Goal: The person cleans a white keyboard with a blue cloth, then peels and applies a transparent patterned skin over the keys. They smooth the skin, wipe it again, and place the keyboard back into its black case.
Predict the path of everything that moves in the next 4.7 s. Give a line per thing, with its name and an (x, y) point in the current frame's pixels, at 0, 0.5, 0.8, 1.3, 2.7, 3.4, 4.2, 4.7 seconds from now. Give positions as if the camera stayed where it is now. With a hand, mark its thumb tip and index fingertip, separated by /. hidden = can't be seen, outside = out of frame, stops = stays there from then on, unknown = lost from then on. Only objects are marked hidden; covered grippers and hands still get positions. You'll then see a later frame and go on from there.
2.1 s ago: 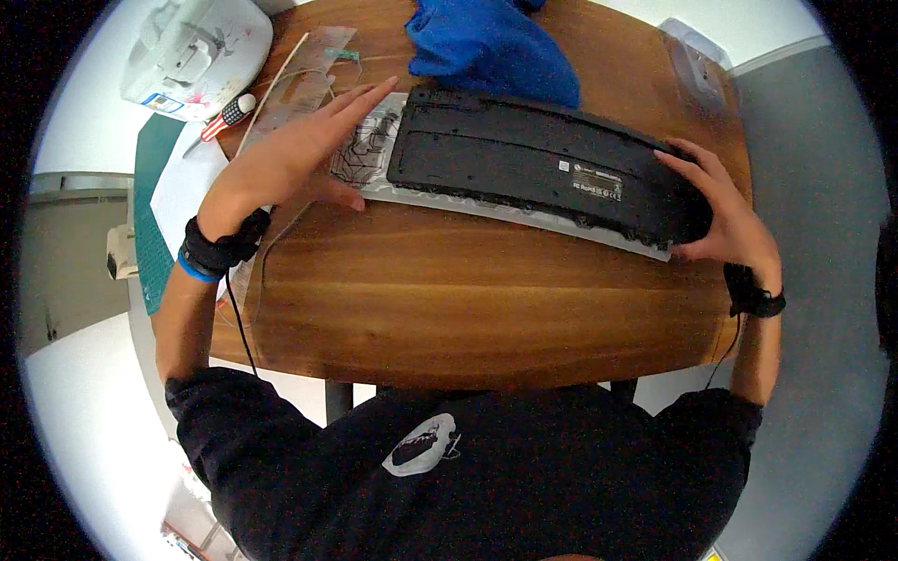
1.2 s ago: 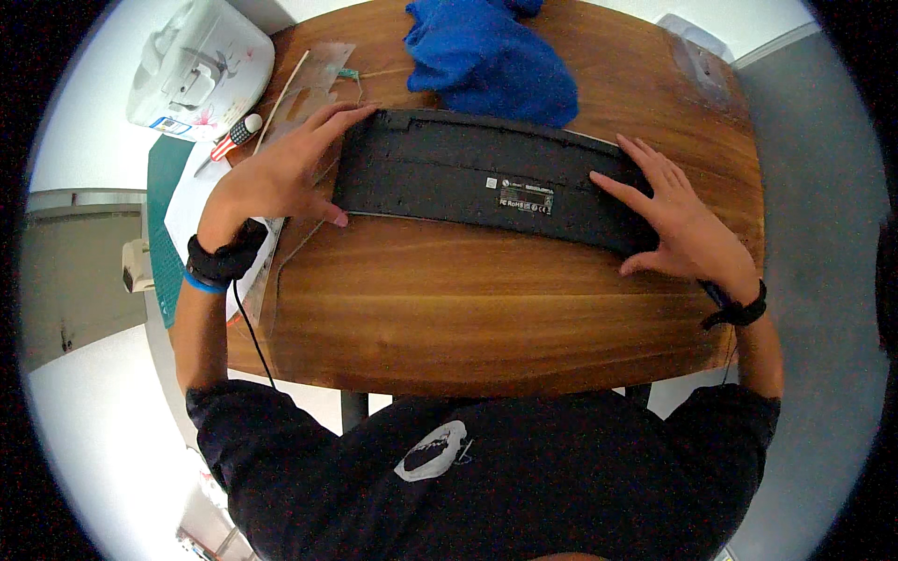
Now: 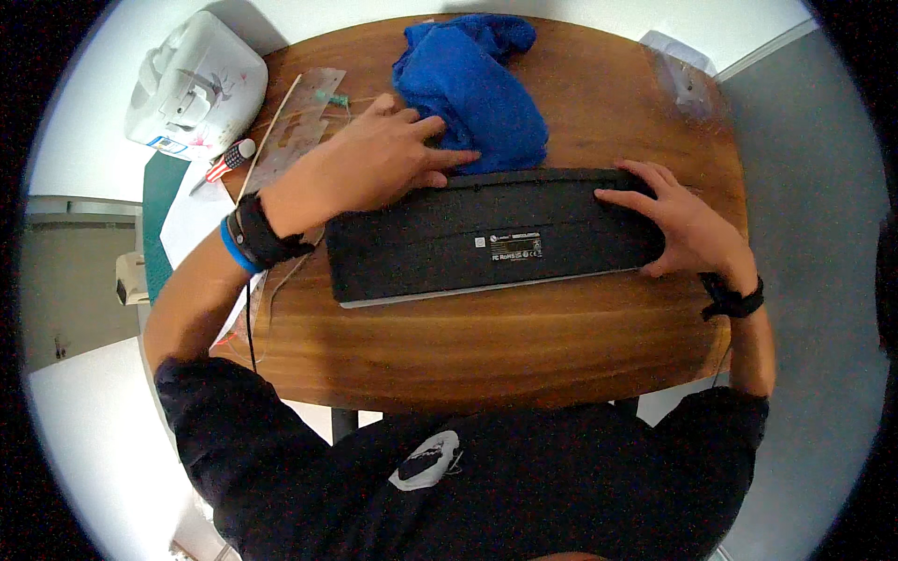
black keyboard back cover: (498, 236) (511, 251) (510, 236) (520, 251) (564, 199) (565, 194) (544, 184) (560, 195)
white keyboard body with circuit membrane: (498, 241) (511, 254) (510, 237) (522, 254) (564, 199) (561, 196) (544, 190) (559, 199)
blue cloth: (470, 95) (437, 44) (425, 50) stops
left hand: (438, 180)/(464, 154) (402, 133)/(403, 114) (456, 217)/(447, 201) (461, 254)/(443, 240) (468, 95)/(478, 60) (417, 154)/(443, 105) (402, 161)/(417, 112) (426, 209)/(491, 129)
right hand: (650, 270)/(604, 193) (665, 225)/(604, 175) (644, 203)/(631, 152) (588, 153)/(592, 115) (575, 286)/(543, 194) (629, 266)/(572, 198) (660, 276)/(638, 173) (672, 283)/(661, 184)

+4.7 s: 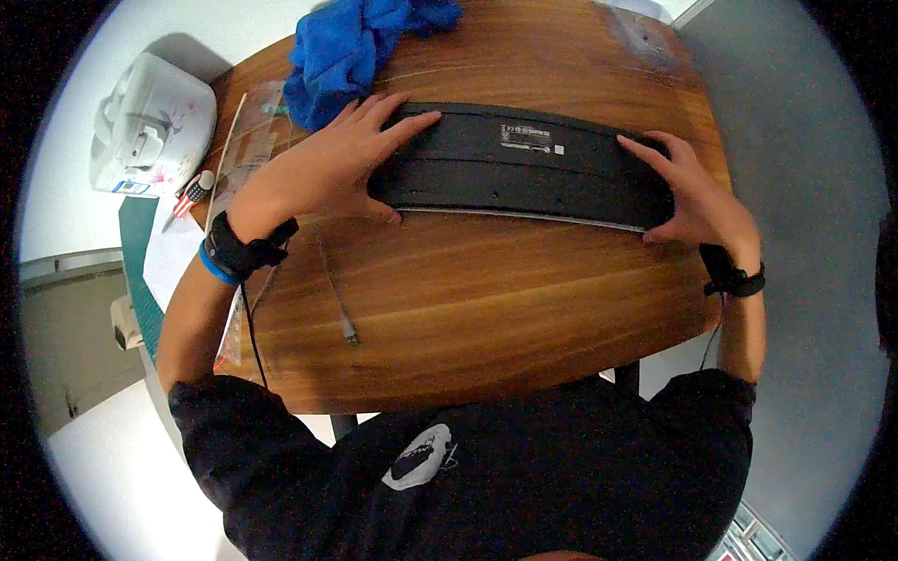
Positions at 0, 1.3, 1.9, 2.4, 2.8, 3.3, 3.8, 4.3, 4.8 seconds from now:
black keyboard back cover: (519, 164) (487, 164) (484, 165) (476, 165) (475, 167) (459, 164) (477, 179) stops
white keyboard body with circuit membrane: (519, 168) (493, 164) (487, 164) (473, 164) (471, 164) (452, 163) (470, 181) (450, 182) (450, 182)
right hand: (657, 238)/(628, 137) (638, 224)/(638, 124) (636, 217)/(621, 116) (642, 215)/(621, 115) (642, 220)/(620, 117) (644, 222)/(623, 116) (651, 222)/(626, 116) (604, 239)/(553, 131) (601, 230)/(552, 138)

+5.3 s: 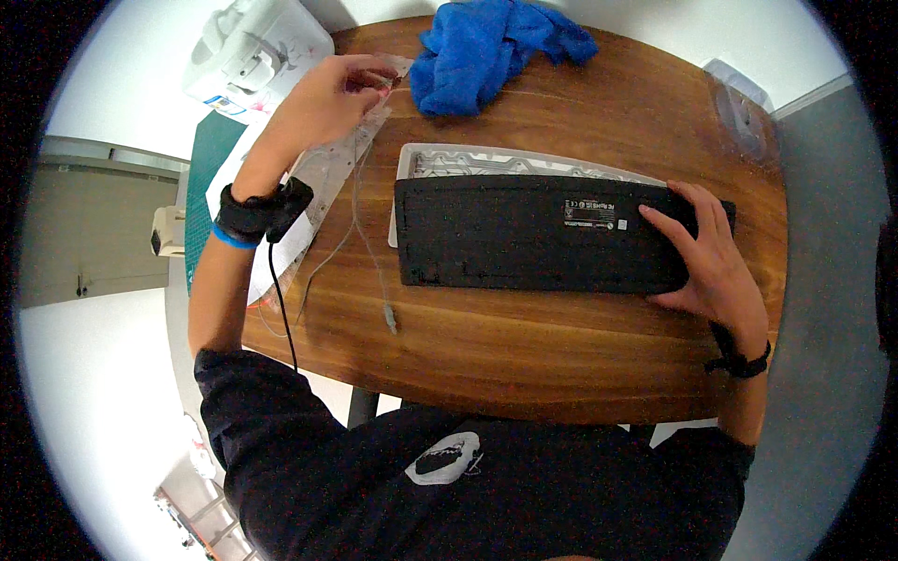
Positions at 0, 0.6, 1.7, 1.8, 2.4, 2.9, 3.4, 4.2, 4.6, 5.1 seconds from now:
black keyboard back cover: (564, 233) (567, 233) (573, 230) (583, 227) (674, 168) (684, 145) (684, 143) (698, 151) stops
transparent plastic sheet with light strip: (331, 165) (341, 169) (342, 184) (342, 185) (353, 170) (363, 161) (405, 143) (444, 135) (509, 184) (538, 206)
small green circuit board with gray USB cable: (376, 79) (379, 72) (453, 125) (453, 125) (452, 126) (467, 155) (503, 166) (526, 182) (587, 250) (633, 272)
left hand: (376, 91)/(395, 75) (370, 80)/(403, 64) (382, 154)/(393, 81) (378, 172)/(390, 90) (385, 182)/(394, 98) (382, 187)/(418, 96) (392, 171)/(449, 88) (409, 166)/(504, 78) (509, 218)/(614, 160) (509, 239)/(596, 177)
right hand: (668, 294)/(648, 208) (670, 294)/(651, 212) (676, 301)/(662, 211) (685, 303)/(675, 210) (735, 279)/(750, 208) (737, 249)/(745, 200) (741, 233)/(744, 186) (710, 205)/(710, 156) (684, 202)/(669, 152) (686, 224)/(682, 183)

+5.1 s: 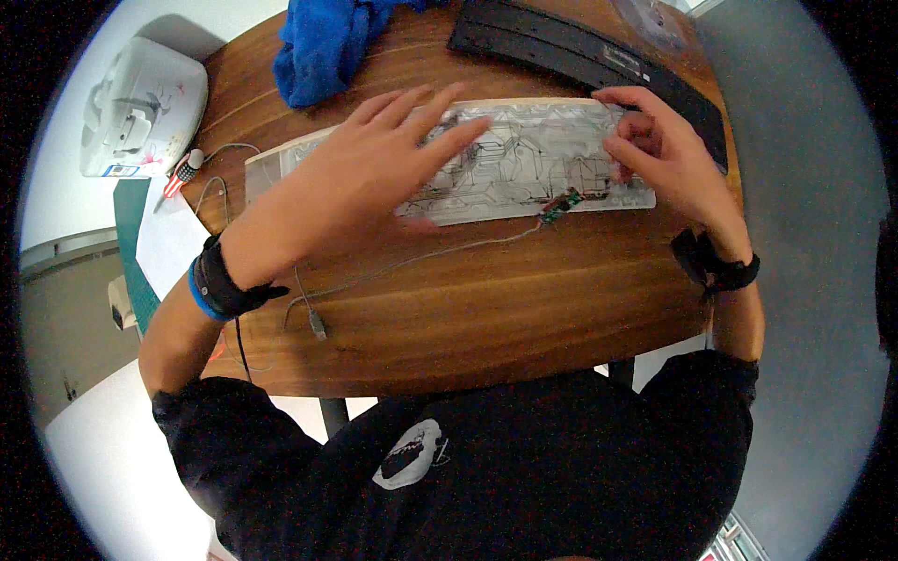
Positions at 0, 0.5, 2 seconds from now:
transparent plastic sheet with light strip: (438, 165) (462, 165) (441, 151)
small green circuit board with gray USB cable: (560, 206) (601, 202) (580, 181)
left hand: (415, 208)/(485, 117) (366, 218)/(401, 129) (320, 220)/(363, 142)
right hand: (607, 142)/(592, 99) (636, 143)/(631, 106) (603, 145)/(595, 105)

